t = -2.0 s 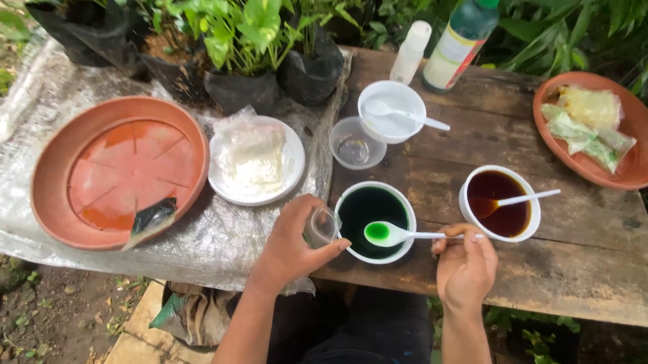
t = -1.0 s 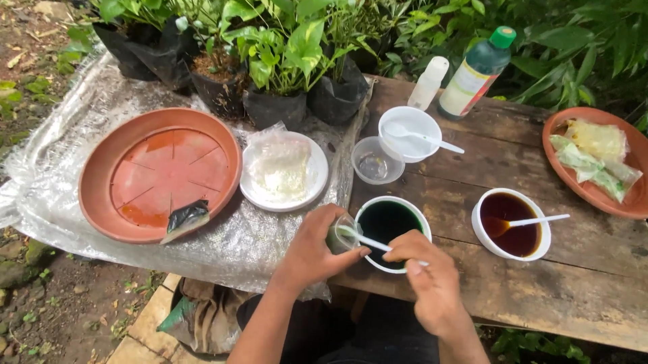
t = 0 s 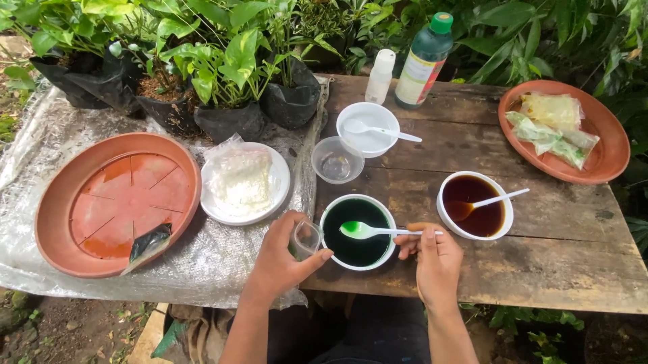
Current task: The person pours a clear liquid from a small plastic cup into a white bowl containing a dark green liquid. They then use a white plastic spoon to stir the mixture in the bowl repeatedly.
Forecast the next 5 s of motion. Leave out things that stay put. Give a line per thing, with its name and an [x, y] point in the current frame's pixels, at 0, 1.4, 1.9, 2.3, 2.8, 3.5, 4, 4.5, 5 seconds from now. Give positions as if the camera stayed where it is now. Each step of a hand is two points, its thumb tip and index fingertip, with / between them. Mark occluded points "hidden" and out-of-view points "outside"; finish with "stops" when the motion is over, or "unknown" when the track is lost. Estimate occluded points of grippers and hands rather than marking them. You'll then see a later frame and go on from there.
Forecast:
white plastic spoon: [385, 232] [385, 226] [385, 226] [385, 226] [387, 225] [390, 225] [392, 226] [379, 233] [329, 260]
right hand: [427, 226]/[406, 230] [428, 227]/[408, 227] [428, 227]/[409, 227] [428, 228]/[409, 226] [430, 228]/[411, 226] [432, 228]/[414, 225] [435, 230]/[417, 227] [431, 237]/[411, 235] [340, 270]/[323, 268]

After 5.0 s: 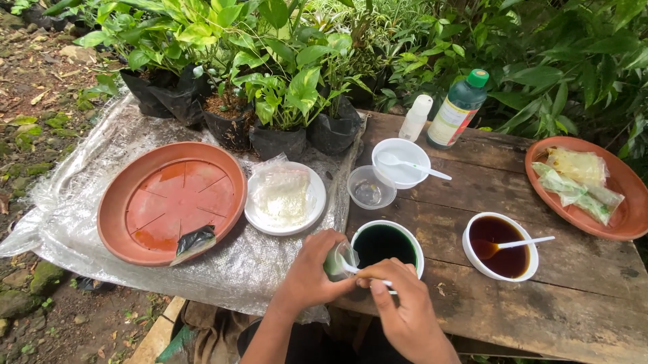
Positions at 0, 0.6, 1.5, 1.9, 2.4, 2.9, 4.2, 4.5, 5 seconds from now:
white plastic spoon: [362, 274] [416, 252] [408, 250] [404, 258] [401, 270] [402, 271] [373, 259] [371, 258] [418, 246]
right hand: [374, 283]/[355, 281] [464, 249]/[443, 250] [447, 261]/[426, 256] [444, 261]/[424, 259] [444, 264]/[423, 261] [445, 265]/[425, 262] [406, 263]/[384, 253] [410, 256]/[393, 251] [471, 253]/[454, 248]

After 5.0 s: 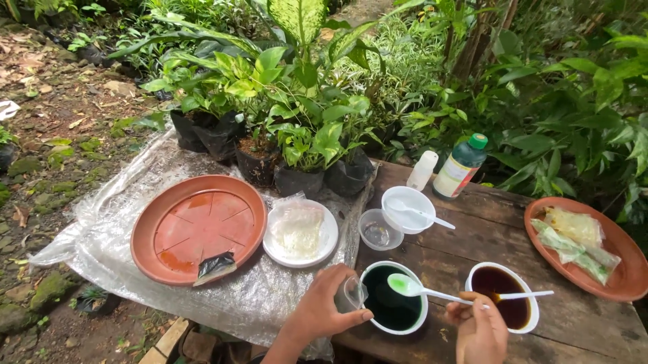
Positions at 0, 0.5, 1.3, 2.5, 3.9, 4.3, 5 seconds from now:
white plastic spoon: [427, 291] [422, 305] stops
right hand: [478, 302]/[462, 296] [466, 308]/[448, 307] [458, 307]/[444, 306] [457, 308]/[442, 305] [461, 309]/[445, 305] stops

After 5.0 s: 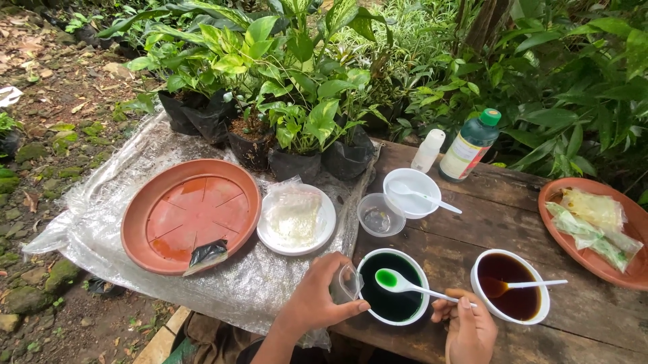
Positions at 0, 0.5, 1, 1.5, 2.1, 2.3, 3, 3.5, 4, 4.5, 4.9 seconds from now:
white plastic spoon: [419, 289] [423, 289] [420, 289] [396, 292] [411, 288] [430, 287] [421, 293] stops
right hand: [463, 299]/[446, 293] [467, 299]/[451, 293] [472, 302]/[453, 295] [441, 301]/[420, 298] [462, 299]/[441, 295] [481, 291]/[462, 292] [464, 296]/[448, 295] [463, 295]/[447, 294] [464, 299]/[447, 294] stops

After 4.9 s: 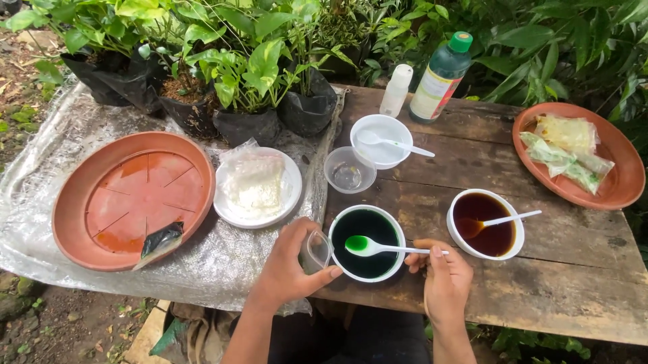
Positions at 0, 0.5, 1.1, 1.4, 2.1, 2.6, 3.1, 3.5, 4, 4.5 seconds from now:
white plastic spoon: [391, 249] [390, 247] [391, 243] [392, 244] [391, 244] [390, 244] [395, 243] [396, 246] [356, 258] [396, 240]
right hand: [434, 247]/[415, 243] [433, 247]/[413, 243] [433, 243]/[418, 238] [432, 243]/[417, 238] [432, 243]/[416, 238] [433, 244]/[415, 239] [440, 245]/[419, 240] [449, 249]/[426, 241] [387, 266]/[367, 253] [450, 244]/[427, 239]

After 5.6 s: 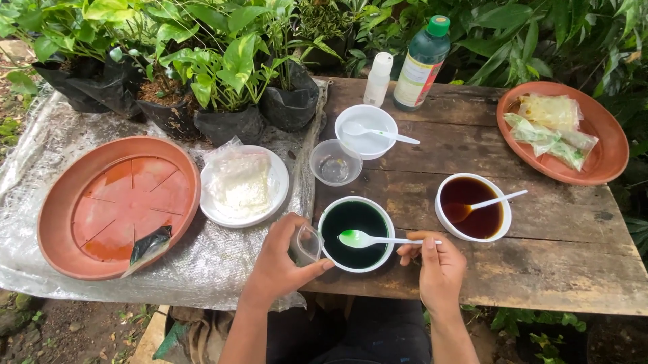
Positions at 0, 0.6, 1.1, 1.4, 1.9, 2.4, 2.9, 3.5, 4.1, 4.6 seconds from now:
white plastic spoon: [384, 240] [384, 236] [384, 228] [383, 227] [356, 243] [342, 256] [336, 267] [392, 228] [385, 231] [383, 242]
right hand: [426, 236]/[407, 237] [424, 236]/[406, 235] [424, 236]/[407, 231] [426, 236]/[408, 229] [407, 260]/[386, 249] [385, 288]/[367, 269] [377, 301]/[355, 284] [428, 245]/[414, 234] [425, 246]/[409, 236] [427, 248]/[409, 241]

